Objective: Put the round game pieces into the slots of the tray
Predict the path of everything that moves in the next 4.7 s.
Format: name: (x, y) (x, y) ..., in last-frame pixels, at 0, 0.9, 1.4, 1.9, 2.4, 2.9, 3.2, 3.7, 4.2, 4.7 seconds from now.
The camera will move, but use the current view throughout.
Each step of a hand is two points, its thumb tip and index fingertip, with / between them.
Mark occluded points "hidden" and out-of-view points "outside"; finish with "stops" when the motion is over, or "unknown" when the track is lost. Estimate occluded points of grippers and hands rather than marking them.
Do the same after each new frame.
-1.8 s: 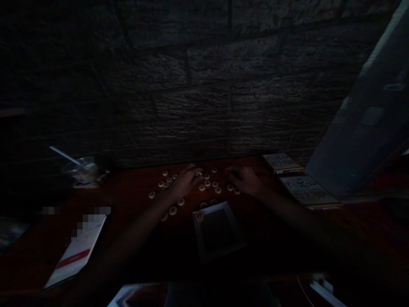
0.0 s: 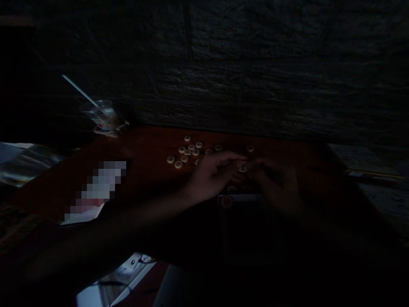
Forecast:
left hand: (245, 164)/(249, 161) (250, 176)/(249, 163) (251, 178)/(251, 162) (245, 164)/(248, 155) (247, 167)/(245, 161) (248, 179)/(249, 165) (247, 173)/(247, 159) (244, 162)/(244, 156) stops
right hand: (248, 165)/(244, 171) (242, 167)/(243, 171) (239, 169)/(242, 170) (239, 169)/(240, 165) (241, 165)/(242, 170) (238, 170)/(242, 171) (241, 165)/(240, 169) (238, 170)/(242, 161) (243, 167)/(241, 158) (240, 173)/(240, 159)

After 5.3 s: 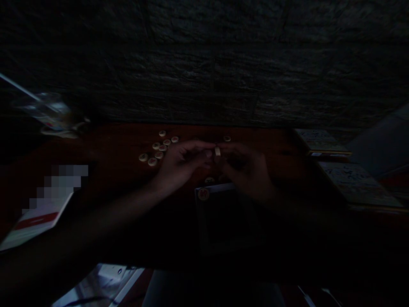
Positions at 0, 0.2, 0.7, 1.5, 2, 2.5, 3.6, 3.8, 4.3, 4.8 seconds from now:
left hand: (217, 152)/(217, 148) (220, 158)/(217, 148) (219, 156)/(215, 149) (224, 147)/(223, 145) (229, 156)/(227, 147) (225, 158)/(226, 152) (226, 157)/(224, 149) (224, 152)/(223, 146) (222, 148)/(222, 146) (227, 162)/(224, 151)
right hand: (215, 161)/(214, 150) (217, 158)/(217, 149) (217, 155)/(216, 151) (222, 147)/(219, 150) (226, 148)/(223, 154) (220, 152)/(222, 157) (221, 153)/(221, 150) (221, 156)/(221, 148) (220, 155)/(221, 149) (219, 154)/(223, 156)

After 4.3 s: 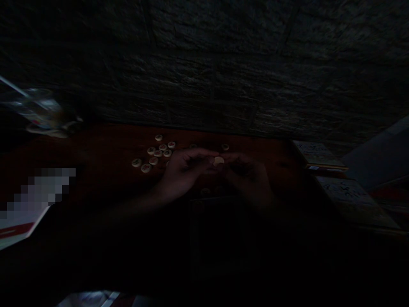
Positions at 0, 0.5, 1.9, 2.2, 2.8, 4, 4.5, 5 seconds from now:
left hand: (220, 159)/(220, 156) (224, 174)/(222, 162) (222, 162)/(221, 154) (221, 160)/(221, 157) (219, 160)/(220, 155) (215, 158)/(219, 160) (218, 162)/(221, 166) (219, 164)/(223, 168)
right hand: (218, 166)/(218, 159) (216, 165)/(220, 166) (219, 167)/(218, 160) (218, 169)/(217, 159) (218, 171)/(216, 159) (215, 211)/(210, 210) (215, 213)/(203, 210) (215, 211)/(204, 210)

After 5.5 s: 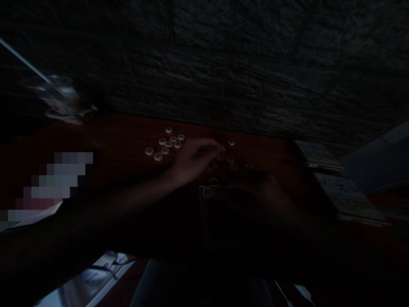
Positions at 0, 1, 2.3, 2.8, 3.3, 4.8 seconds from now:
left hand: (221, 148)/(225, 151) (224, 158)/(227, 161) (236, 157)/(239, 154) (237, 161)/(241, 154) (238, 164)/(242, 154) (236, 157)/(238, 154)
right hand: (225, 192)/(220, 192) (241, 158)/(235, 157) (237, 157)/(234, 164) (239, 154)/(235, 164) (235, 158)/(235, 164) (239, 160)/(235, 161)

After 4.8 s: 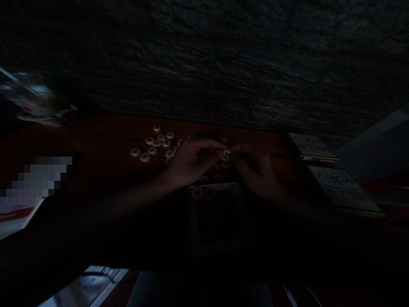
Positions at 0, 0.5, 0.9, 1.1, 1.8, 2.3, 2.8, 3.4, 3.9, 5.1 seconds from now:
left hand: (226, 153)/(229, 151) (229, 163)/(231, 156) (231, 157)/(232, 153) (228, 155)/(230, 152) (226, 162)/(231, 153) (230, 158)/(230, 149) (225, 153)/(228, 149) (226, 155)/(229, 153) (224, 152)/(228, 150) (224, 157)/(226, 151)
right hand: (230, 157)/(226, 158) (224, 157)/(228, 162) (226, 155)/(226, 161) (227, 154)/(227, 161) (222, 160)/(227, 158) (225, 156)/(228, 151) (225, 158)/(228, 152) (229, 154)/(231, 156) (222, 161)/(228, 152) (222, 161)/(227, 153)

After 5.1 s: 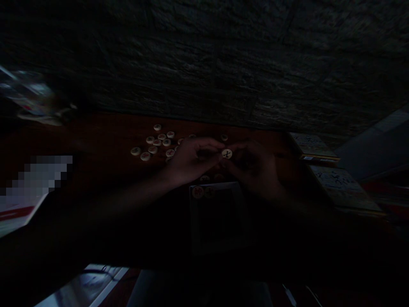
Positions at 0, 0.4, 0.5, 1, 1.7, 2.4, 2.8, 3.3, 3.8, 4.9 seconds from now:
left hand: (225, 156)/(227, 150) (226, 151)/(225, 143) (226, 153)/(226, 145) (225, 154)/(226, 146) (227, 155)/(229, 145) (232, 160)/(234, 151) (230, 156)/(232, 150) (233, 165)/(233, 151) (232, 163)/(233, 152) (230, 153)/(230, 145)
right hand: (222, 160)/(228, 152) (224, 161)/(230, 142) (223, 161)/(225, 144) (226, 158)/(223, 149) (232, 153)/(227, 161) (225, 155)/(225, 165) (228, 160)/(226, 164) (226, 161)/(226, 163) (227, 156)/(225, 164) (224, 160)/(224, 159)

